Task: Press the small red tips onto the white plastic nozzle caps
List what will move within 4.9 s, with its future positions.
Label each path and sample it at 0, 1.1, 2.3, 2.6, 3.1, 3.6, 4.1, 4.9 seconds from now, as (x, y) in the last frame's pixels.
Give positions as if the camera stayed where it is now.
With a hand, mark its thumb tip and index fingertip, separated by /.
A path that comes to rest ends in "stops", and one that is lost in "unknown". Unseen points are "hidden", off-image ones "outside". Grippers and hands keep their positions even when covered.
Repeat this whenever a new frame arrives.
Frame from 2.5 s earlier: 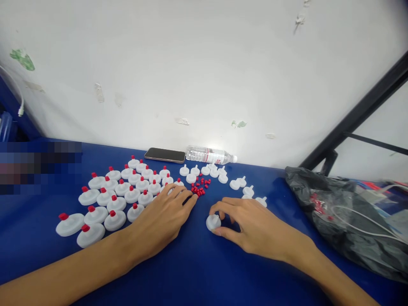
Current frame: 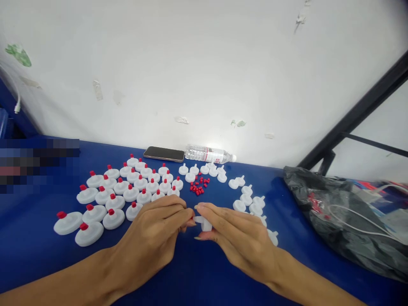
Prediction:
white plastic nozzle cap: (205, 223) (206, 212) stops
white plastic nozzle cap: (252, 237) (252, 237) (219, 227) (210, 235) (207, 229) (207, 222) (202, 229) (230, 193)
small red tip: (193, 219) (209, 205) stops
small red tip: hidden hidden hidden (190, 208) (195, 219) (192, 223) (190, 227) (220, 189)
right hand: (206, 232)/(197, 206) (216, 207)/(215, 196) (222, 240)/(212, 219) (214, 250)/(206, 232) (207, 241)/(204, 236) (202, 239)/(200, 214) (201, 242)/(194, 231) (226, 198)/(218, 189)

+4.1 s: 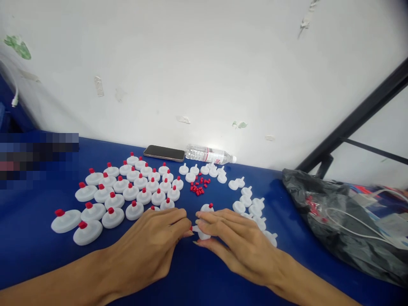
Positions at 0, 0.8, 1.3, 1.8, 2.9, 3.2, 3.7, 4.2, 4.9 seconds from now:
white plastic nozzle cap: (203, 230) (234, 194) (218, 204) (219, 209) stops
white plastic nozzle cap: (239, 207) (239, 207) (234, 206) (232, 206) (227, 196) (229, 197) (223, 199) (228, 189) (212, 211)
small red tip: (191, 228) (223, 191) (217, 197) (221, 203) stops
left hand: (177, 227)/(183, 244) (187, 219)/(195, 225) (186, 228)/(188, 238) (184, 212)/(197, 201) (178, 211)/(189, 211) (183, 210)/(188, 215) (192, 214)/(195, 217) (190, 205)/(200, 202) (194, 212)/(204, 207)
right hand: (202, 243)/(196, 232) (228, 199)/(220, 190) (217, 197)/(216, 198) (234, 204)/(234, 208) (229, 191)/(226, 190) (230, 191)/(223, 189) (223, 197)/(222, 198) (226, 194)/(221, 185) (210, 222)/(208, 203)

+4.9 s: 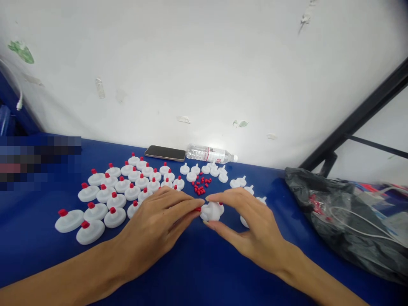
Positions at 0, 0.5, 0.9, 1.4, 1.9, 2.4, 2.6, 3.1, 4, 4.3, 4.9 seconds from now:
white plastic nozzle cap: (213, 210) (211, 223) (210, 205) (181, 216) hidden hidden hidden hidden hidden hidden hidden
white plastic nozzle cap: (246, 221) (246, 221) (246, 221) (246, 217) (224, 207) (220, 208) (223, 202) (222, 202) (218, 210) (219, 213) (229, 190)
small red tip: (199, 208) (197, 219) (198, 204) hidden hidden hidden hidden hidden hidden hidden hidden
small red tip: hidden hidden hidden hidden hidden hidden hidden (193, 204) (202, 207) (202, 210) (216, 187)
left hand: (195, 211)/(205, 206) (188, 217)/(200, 227) (193, 204)/(205, 203) (187, 211)/(193, 217) (178, 209)/(200, 199) (179, 209)/(206, 194) (182, 205)/(203, 196) (186, 202)/(197, 203) (199, 209)/(209, 205) (201, 209)/(205, 212) (199, 199)/(205, 191)
right hand: (211, 221)/(208, 202) (212, 237)/(203, 217) (217, 214)/(212, 192) (246, 217)/(248, 219) (222, 204)/(218, 206) (218, 216)/(214, 209) (220, 207)/(215, 201) (220, 206)/(213, 195) (213, 224)/(211, 198) (213, 226)/(211, 195) (223, 196)/(215, 179)

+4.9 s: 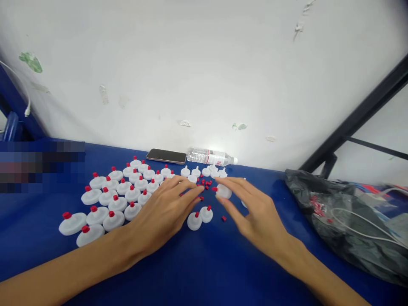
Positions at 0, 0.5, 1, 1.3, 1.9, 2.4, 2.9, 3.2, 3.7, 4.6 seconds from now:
white plastic nozzle cap: (224, 191) (226, 200) stops
white plastic nozzle cap: hidden hidden (244, 203) (238, 189) (225, 219) (223, 223) (213, 206) (215, 213) (212, 214) (230, 192)
small red tip: (215, 190) (222, 192) (228, 195) stops
small red tip: hidden hidden hidden hidden hidden hidden (199, 206) (200, 211) (202, 210) (233, 187)
left hand: (199, 201)/(205, 193) (185, 204)/(194, 208) (185, 203)/(195, 203) (189, 200)/(201, 198) (200, 218)/(212, 217) (204, 228)/(218, 224) (194, 205)/(204, 200) (190, 207)/(201, 213) (196, 211)/(201, 218) (184, 211)/(202, 203)
right hand: (222, 198)/(214, 181) (226, 192)/(226, 192) (245, 202)/(244, 204) (239, 189)/(243, 193) (206, 236)/(207, 197) (204, 238)/(205, 208) (212, 217)/(205, 196) (218, 221)/(206, 201) (213, 220)/(200, 204) (237, 188)/(233, 187)

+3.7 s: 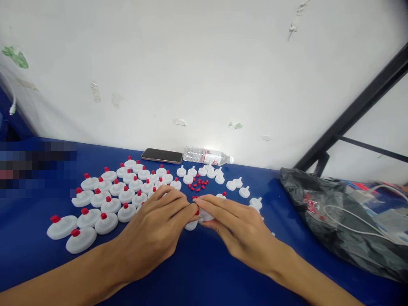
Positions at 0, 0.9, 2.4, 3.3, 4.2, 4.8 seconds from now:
white plastic nozzle cap: (207, 214) (225, 192) stops
white plastic nozzle cap: hidden (235, 187) (218, 215) (214, 212) (234, 189) (211, 217)
small red tip: (197, 211) (228, 186) stops
small red tip: hidden hidden hidden (198, 212) (225, 187) (220, 201)
left hand: (191, 211)/(196, 218) (180, 211)/(198, 203) (193, 215)/(208, 215) (197, 215)/(199, 215) (204, 241)/(217, 220) (191, 216)/(189, 210)
right hand: (208, 220)/(195, 204) (232, 188)/(228, 187) (205, 232)/(201, 196) (207, 226)/(201, 200) (224, 189)/(225, 187) (212, 206)/(211, 201)

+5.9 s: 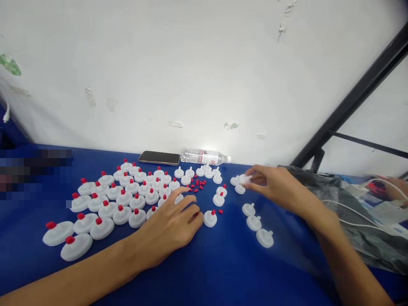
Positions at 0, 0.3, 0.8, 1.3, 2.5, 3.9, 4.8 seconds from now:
white plastic nozzle cap: (244, 179) (218, 195) (206, 210) (205, 215) (193, 228) (189, 221) (191, 218)
small red tip: hidden hidden hidden (190, 213) (189, 222) hidden hidden
small red tip: (221, 212) (221, 212) (221, 212) (221, 212) (221, 212) hidden (212, 208)
left hand: (192, 215)/(202, 217) (178, 206)/(195, 204) (185, 216)/(198, 213) (183, 212)/(193, 213) (186, 220)/(194, 225) (187, 224)/(190, 223) (189, 218)/(195, 214)
right hand: (244, 184)/(244, 180) (219, 204)/(217, 193) (206, 222)/(199, 205) (203, 227)/(197, 205) (240, 185)/(241, 187) (223, 210)/(221, 212) (209, 211)/(208, 209)

